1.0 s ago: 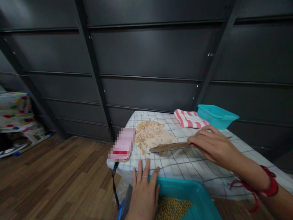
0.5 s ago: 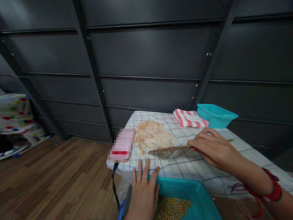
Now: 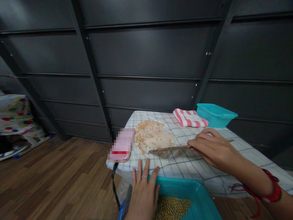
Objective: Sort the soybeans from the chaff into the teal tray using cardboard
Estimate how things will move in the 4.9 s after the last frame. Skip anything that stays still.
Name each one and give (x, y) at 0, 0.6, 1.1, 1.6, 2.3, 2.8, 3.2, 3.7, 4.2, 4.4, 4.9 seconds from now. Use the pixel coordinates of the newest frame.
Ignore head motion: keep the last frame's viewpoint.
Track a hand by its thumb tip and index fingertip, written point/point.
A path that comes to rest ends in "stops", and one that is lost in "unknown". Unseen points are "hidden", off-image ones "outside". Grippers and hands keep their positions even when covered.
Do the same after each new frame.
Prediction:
brown cardboard strip: (182, 147) (183, 150) (185, 151) (185, 150) (185, 147) (186, 151) (187, 150) (189, 151) (191, 153) (190, 152) (191, 150)
right hand: (197, 145)/(188, 146) (199, 146)/(191, 148) (201, 147)/(193, 149) (201, 147)/(193, 149) (202, 146)/(192, 147) (203, 149)/(195, 152) (203, 148)/(195, 150) (206, 149)/(198, 153) stops

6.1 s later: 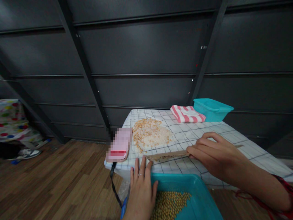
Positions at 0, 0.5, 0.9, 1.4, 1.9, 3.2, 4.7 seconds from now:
brown cardboard strip: (181, 154) (181, 154) (181, 155) (192, 165) hidden (201, 132) (209, 140)
left hand: (150, 178)/(151, 163) (151, 178)/(148, 163) (151, 177)/(148, 163) (149, 179)/(145, 161) (151, 181)/(145, 161) (154, 183)/(160, 165) (154, 184)/(161, 166)
right hand: (195, 151)/(191, 156) (195, 151)/(190, 156) (195, 152)/(193, 160) (206, 165)/(208, 176) unknown

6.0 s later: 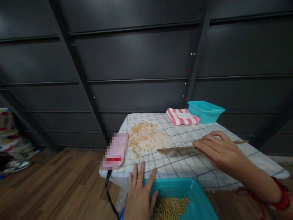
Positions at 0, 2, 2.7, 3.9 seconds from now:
brown cardboard strip: (190, 147) hidden (197, 138) (201, 152)

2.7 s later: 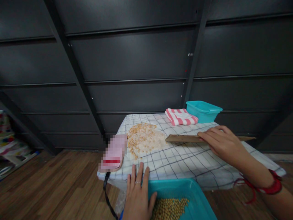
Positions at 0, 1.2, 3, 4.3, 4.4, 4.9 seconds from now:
brown cardboard strip: (195, 139) (198, 154) hidden (159, 126) (161, 127) (165, 131)
right hand: (205, 136)/(198, 136) (215, 151)/(204, 154) unknown

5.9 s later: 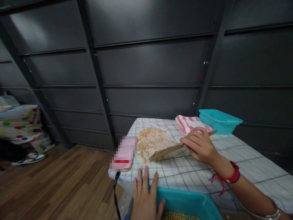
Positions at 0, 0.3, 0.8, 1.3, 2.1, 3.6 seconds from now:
brown cardboard strip: (176, 147) (176, 146) (176, 147) (178, 150) (184, 161) (191, 165)
left hand: (157, 200)/(156, 174) (155, 199)/(156, 174) (154, 199)/(155, 174) (154, 199)/(155, 174) (154, 197)/(154, 180) (156, 192)/(153, 180)
right hand: (186, 141)/(179, 142) (184, 141)/(179, 142) (186, 143)/(180, 144) (189, 147)/(183, 147) (196, 157)/(189, 158) (201, 158)/(197, 161)

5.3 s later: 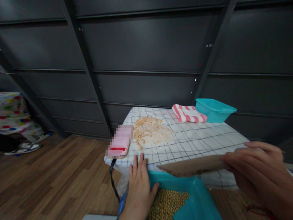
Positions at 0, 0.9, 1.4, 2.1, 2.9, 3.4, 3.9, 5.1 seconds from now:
brown cardboard strip: hidden (181, 150) (180, 136) (179, 139) (183, 145) (184, 144) (191, 156) (206, 182)
left hand: (150, 181)/(147, 160) (151, 180)/(154, 165) (150, 181)/(154, 166) (150, 182)/(154, 167) (150, 182)/(154, 167) (150, 180)/(154, 167) (151, 180)/(152, 169) (148, 184)/(146, 159)

